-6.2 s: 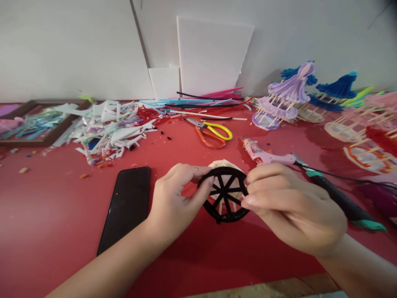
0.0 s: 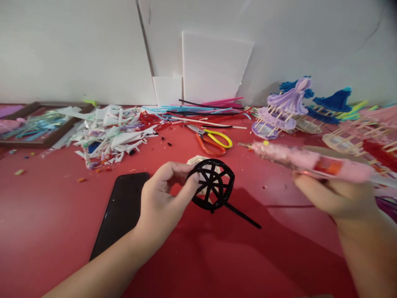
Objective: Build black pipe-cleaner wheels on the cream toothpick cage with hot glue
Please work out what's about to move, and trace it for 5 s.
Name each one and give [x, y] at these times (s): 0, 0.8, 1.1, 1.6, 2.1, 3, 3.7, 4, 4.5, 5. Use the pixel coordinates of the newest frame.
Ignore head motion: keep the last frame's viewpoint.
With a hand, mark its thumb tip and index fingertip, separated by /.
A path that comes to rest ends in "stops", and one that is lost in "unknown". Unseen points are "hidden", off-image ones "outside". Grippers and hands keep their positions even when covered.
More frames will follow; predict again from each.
cream toothpick cage with black pipe-cleaner wheel: [210, 183] [213, 184] [212, 183] [215, 184] [215, 185] [216, 186] [217, 185] [216, 185] [219, 186] [221, 184]
left hand: [195, 176]/[192, 173] [198, 184]/[195, 184] [201, 184]/[198, 185] [203, 189]/[203, 188] [204, 188]/[204, 187] [210, 195]/[213, 196] [213, 194]/[223, 186] [212, 192]/[222, 181] [213, 197]/[222, 184] [218, 201]/[225, 189]

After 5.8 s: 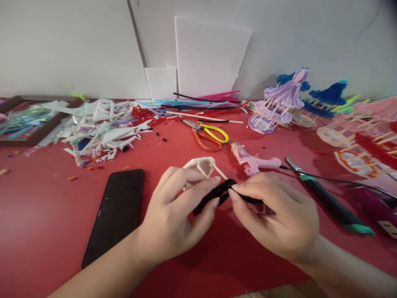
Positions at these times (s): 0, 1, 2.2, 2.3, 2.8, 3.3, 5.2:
cream toothpick cage with black pipe-cleaner wheel: [212, 180] [210, 181] [223, 191] [222, 187] [221, 189] [222, 187] [212, 177]
pink hot glue gun: [251, 161] [251, 161] [251, 161] [251, 161] [251, 161] [251, 161] [295, 199]
left hand: [210, 197]/[219, 181] [204, 189]/[210, 185] [215, 203]/[225, 193] [217, 205]/[225, 194] [219, 205]/[218, 206] [216, 201]/[218, 200] [209, 191]/[212, 191]
right hand: [235, 192]/[233, 195] [232, 185]/[232, 187] [237, 192]/[231, 192] [237, 193]/[232, 192] [234, 194]/[229, 187] [241, 192]/[241, 196] [278, 194]/[273, 185]

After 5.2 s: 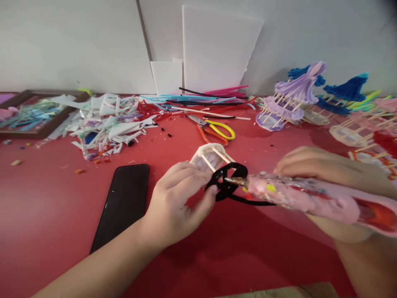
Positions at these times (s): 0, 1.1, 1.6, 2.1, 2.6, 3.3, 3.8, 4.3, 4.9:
cream toothpick cage with black pipe-cleaner wheel: [219, 172] [219, 172] [217, 172] [217, 171] [216, 171] [215, 169] [215, 170] [211, 168] [215, 172]
pink hot glue gun: [310, 197] [309, 199] [311, 190] [313, 182] [315, 174] [310, 170] [310, 172] [269, 153] [261, 155]
left hand: [216, 187]/[219, 186] [215, 187]/[217, 184] [214, 186]/[215, 183] [208, 181]/[210, 181] [205, 178]/[207, 180] [201, 175]/[204, 176] [200, 175]/[203, 174] [194, 170]/[197, 171] [206, 182]/[211, 184]

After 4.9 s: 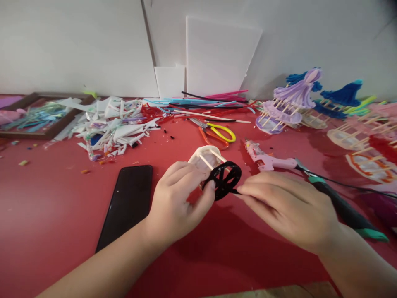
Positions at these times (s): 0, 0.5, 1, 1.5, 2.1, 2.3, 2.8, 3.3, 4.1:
cream toothpick cage with black pipe-cleaner wheel: [218, 173] [225, 177] [224, 179] [222, 176] [221, 179] [222, 179] [221, 180] [224, 181] [221, 176]
left hand: [210, 182]/[214, 184] [220, 194]/[225, 197] [221, 195]/[223, 201] [217, 192]/[219, 193] [215, 195]/[217, 189] [214, 194]/[217, 188] [216, 194]/[220, 181] [221, 195]/[229, 188] [217, 185]/[220, 184]
right hand: [247, 194]/[240, 193] [262, 186]/[258, 188] [253, 180]/[257, 187] [252, 176]/[254, 179] [251, 179]/[249, 183] [253, 180]/[247, 182] [255, 183]/[245, 185] [242, 186]/[253, 199] [249, 184]/[247, 184]

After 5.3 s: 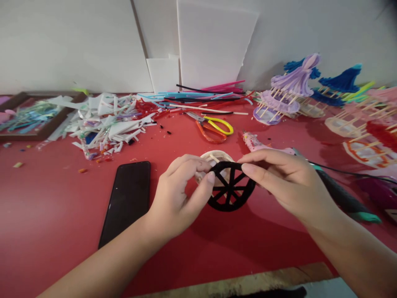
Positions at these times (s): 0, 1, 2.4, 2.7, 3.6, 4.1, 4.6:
cream toothpick cage with black pipe-cleaner wheel: [227, 181] [232, 180] [234, 180] [240, 173] [224, 166] stops
left hand: [211, 175]/[212, 175] [210, 164]/[208, 165] [191, 140]/[201, 125] [232, 174]/[223, 157] [223, 177]/[226, 171] [223, 177]/[227, 174] [220, 174]/[221, 171]
right hand: [241, 166]/[238, 168] [238, 156]/[236, 159] [248, 160]/[243, 163] [257, 154]/[253, 156] [240, 173]/[234, 168] [237, 175]/[232, 174] [245, 169]/[235, 162]

